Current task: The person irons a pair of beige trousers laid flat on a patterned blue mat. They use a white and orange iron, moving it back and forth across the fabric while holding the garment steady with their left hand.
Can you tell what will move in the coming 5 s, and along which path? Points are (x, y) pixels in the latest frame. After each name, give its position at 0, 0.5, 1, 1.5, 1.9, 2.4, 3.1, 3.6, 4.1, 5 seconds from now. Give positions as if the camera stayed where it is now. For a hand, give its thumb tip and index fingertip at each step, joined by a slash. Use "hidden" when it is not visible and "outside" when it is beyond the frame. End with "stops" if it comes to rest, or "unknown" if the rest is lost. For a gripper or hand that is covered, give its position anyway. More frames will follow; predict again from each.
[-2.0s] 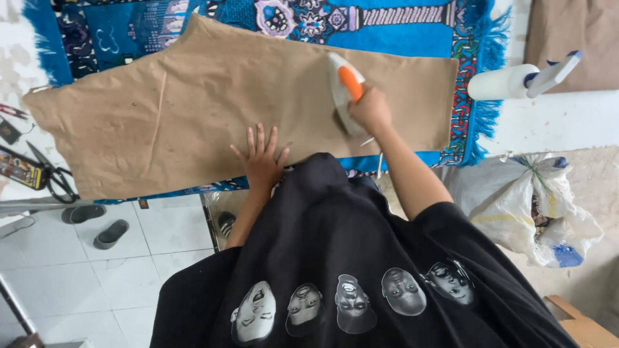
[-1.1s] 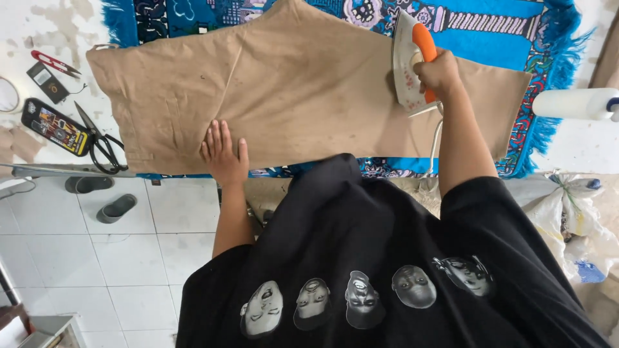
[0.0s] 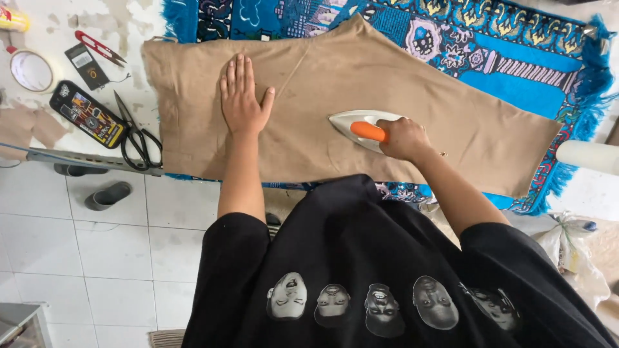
white and orange iron: (368, 130) (371, 57) (373, 54) (379, 64) (364, 152) (372, 69) (420, 138) (396, 145) (354, 144) (323, 114)
left hand: (270, 87)/(246, 59) (271, 86)/(247, 58) (270, 87)/(246, 59) (270, 85)/(246, 56) (272, 85)/(247, 57) (317, 175)/(309, 150) (295, 184)/(291, 160) (270, 204)/(242, 201) (218, 176)/(213, 174) (264, 89)/(262, 80)
right hand: (388, 141)/(380, 130) (395, 68)/(391, 56) (396, 64)/(393, 48) (401, 79)/(397, 67) (377, 162)/(369, 154) (382, 76)/(385, 65) (432, 148)/(434, 133) (415, 150)/(410, 138) (376, 146)/(370, 137) (340, 125)/(340, 119)

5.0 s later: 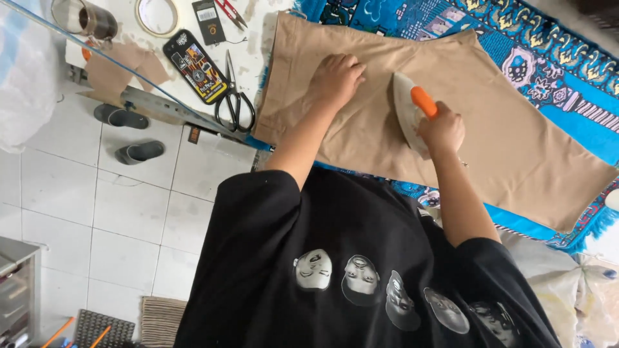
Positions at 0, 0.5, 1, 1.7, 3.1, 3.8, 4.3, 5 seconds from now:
white and orange iron: (414, 111) (393, 121) (362, 85) (345, 107) (345, 124) (344, 117) (348, 113) (343, 121)
left hand: (361, 75)/(363, 66) (334, 64)/(339, 67) (288, 99)/(269, 91) (312, 93)/(317, 68) (315, 104)/(310, 103) (313, 107)/(311, 105) (311, 106)/(310, 106) (191, 137)/(211, 146)
right hand: (430, 125)/(429, 119) (411, 132)/(409, 130) (370, 95)/(375, 83) (345, 105)/(350, 115) (342, 127)/(344, 133) (339, 114)/(342, 120) (341, 111)/(344, 119) (339, 122)/(341, 127)

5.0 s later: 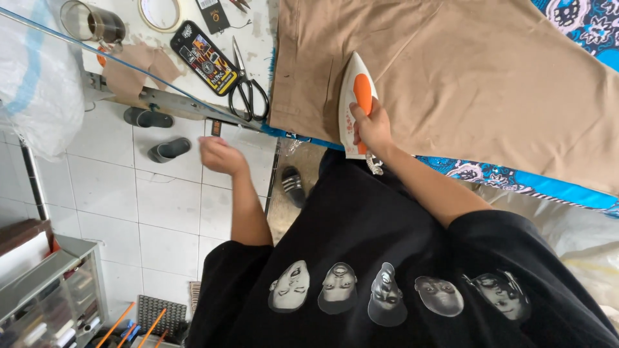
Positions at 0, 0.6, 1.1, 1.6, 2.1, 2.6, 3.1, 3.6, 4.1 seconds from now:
white and orange iron: (359, 102) (362, 83) (358, 100) (360, 102) (359, 106) (360, 89) (384, 47) (395, 103) (380, 106)
long beige fabric scrap: (157, 64) (156, 73) (201, 82) (243, 87) (247, 71) stops
small beige fabric scrap: (125, 74) (133, 72) (184, 83) (189, 89) (185, 93) stops
left hand: (206, 136)/(226, 143) (149, 97)/(129, 87) (213, 86)/(204, 80) (215, 88)/(211, 86) (191, 120)/(185, 114) (327, 100)/(322, 78) (330, 95)/(327, 70) (358, 79)/(358, 47) (330, 63)/(330, 37)
right hand: (354, 103)/(357, 108) (359, 84)/(362, 91) (353, 104)/(355, 108) (355, 106)/(357, 108) (353, 108)/(355, 112) (356, 87)/(358, 96) (385, 42)/(387, 52) (403, 117)/(405, 109) (378, 119)/(378, 116)

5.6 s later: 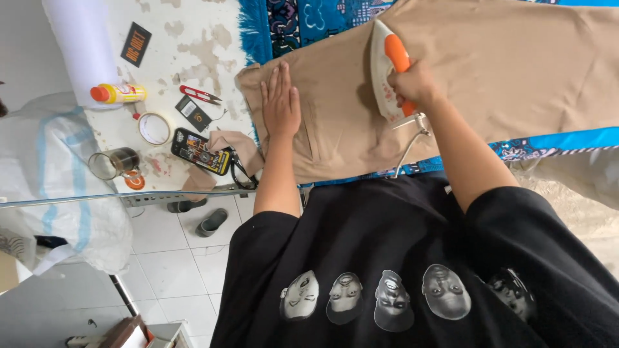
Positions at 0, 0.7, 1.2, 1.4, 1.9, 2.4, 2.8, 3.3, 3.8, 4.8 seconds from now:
white and orange iron: (391, 72) (475, 118) (380, 146) (455, 130) (403, 157) (592, 127) (482, 160) outside (571, 107) (478, 99)
left hand: (292, 88)/(285, 66) (304, 94)/(293, 70) (327, 152)/(310, 130) (329, 153)/(312, 131) (328, 151)/(313, 129) (347, 150)/(333, 131) (431, 151)/(429, 133) (425, 157)/(428, 144) (415, 149)/(413, 154) (310, 182)/(306, 187)
right hand: (393, 84)/(394, 79) (472, 126)/(473, 128) (389, 162)/(388, 152) (456, 142)/(458, 132) (407, 172)/(404, 163) (594, 133)/(596, 129) (492, 173)/(491, 176) outside (590, 111)/(589, 103) (488, 100)/(491, 85)

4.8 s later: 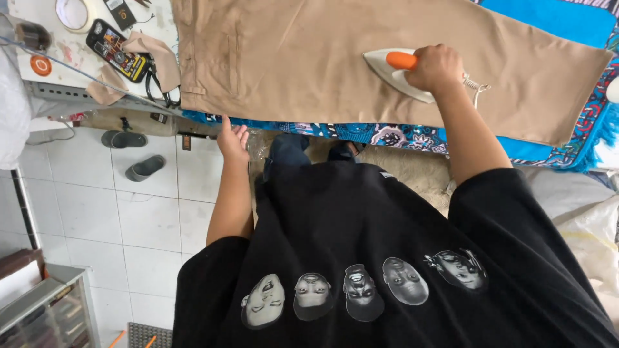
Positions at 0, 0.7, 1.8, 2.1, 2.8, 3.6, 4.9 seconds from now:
white and orange iron: (401, 72) (385, 61) (349, 78) (329, 95) (336, 106) (321, 73) (297, 21)
left hand: (227, 113)/(229, 125) (213, 95)/(219, 103) (204, 98)/(189, 101) (204, 101)/(194, 103) (210, 101)/(199, 107) (210, 99)/(201, 108) (210, 72)/(192, 52)
right hand: (408, 73)/(414, 61) (383, 56)/(394, 63) (346, 61)/(359, 76) (329, 83)/(339, 97) (336, 94)/(346, 107) (315, 63)/(330, 71) (293, 10)/(307, 27)

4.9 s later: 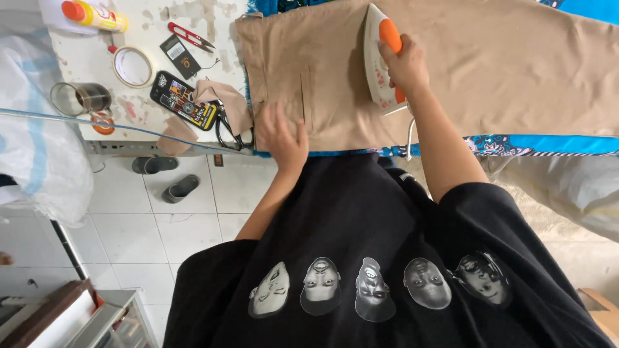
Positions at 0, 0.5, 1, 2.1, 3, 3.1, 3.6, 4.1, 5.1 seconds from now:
white and orange iron: (384, 56) (368, 69) (336, 95) (327, 96) (318, 50) (321, 74) (314, 34) (415, 75) (510, 111)
left hand: (295, 118)/(274, 99) (300, 42)/(299, 16) (297, 42)/(295, 14) (298, 86)/(293, 60) (296, 85)/(290, 61) (296, 85)/(288, 59) (293, 84)/(286, 58) (295, 86)/(287, 60) (299, 94)/(294, 66)
right hand: (383, 46)/(393, 60) (367, 63)/(382, 76) (332, 90)/(347, 100) (320, 93)/(334, 104) (314, 40)/(327, 56) (316, 66)/(330, 81) (307, 20)/(322, 34) (419, 58)/(426, 75) (518, 107)/(532, 102)

